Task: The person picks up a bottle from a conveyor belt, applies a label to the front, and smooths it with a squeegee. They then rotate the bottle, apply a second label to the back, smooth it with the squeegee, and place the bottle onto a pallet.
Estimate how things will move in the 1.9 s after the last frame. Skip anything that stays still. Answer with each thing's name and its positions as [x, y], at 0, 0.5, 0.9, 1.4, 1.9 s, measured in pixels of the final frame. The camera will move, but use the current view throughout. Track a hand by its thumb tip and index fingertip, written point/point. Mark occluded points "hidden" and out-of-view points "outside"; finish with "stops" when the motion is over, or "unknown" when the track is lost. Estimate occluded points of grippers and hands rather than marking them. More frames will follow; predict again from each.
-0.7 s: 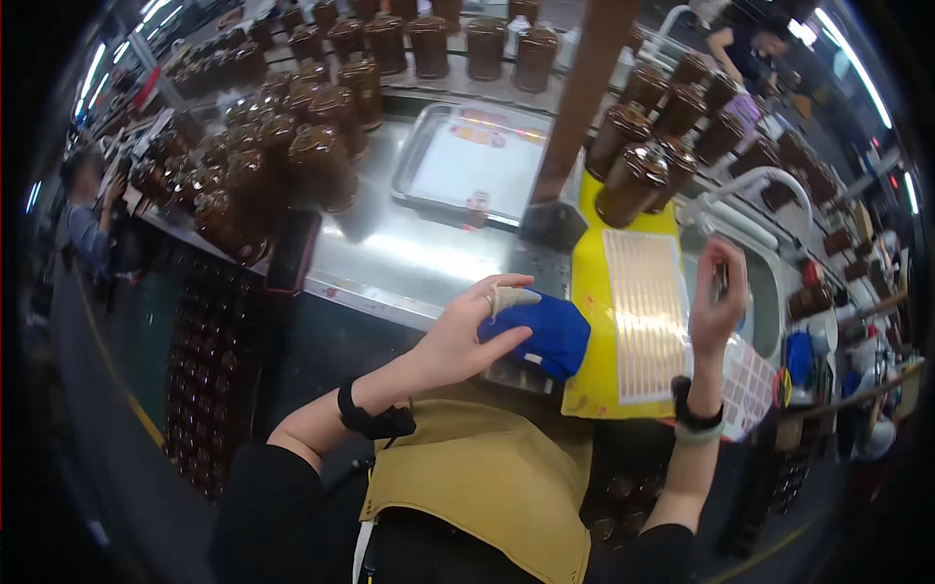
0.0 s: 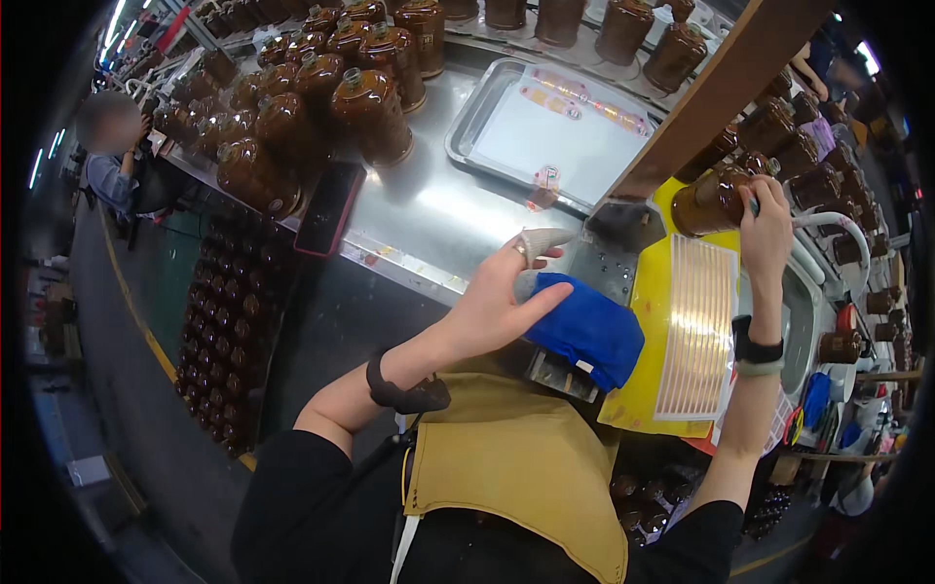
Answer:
brown glazed bottle: [713, 201] [656, 321] [591, 313] [609, 295] [614, 294]
small teal squeegee: [754, 203] [748, 315] [648, 321] stops
left hand: [559, 288]/[568, 237] [650, 394]/[657, 239] [608, 272]/[596, 265] [589, 284]/[568, 213] [358, 213]/[314, 187]
right hand: [742, 188]/[749, 191] [704, 282]/[717, 277] [632, 295]/[651, 261] [641, 285]/[663, 261] [611, 306]/[665, 265]

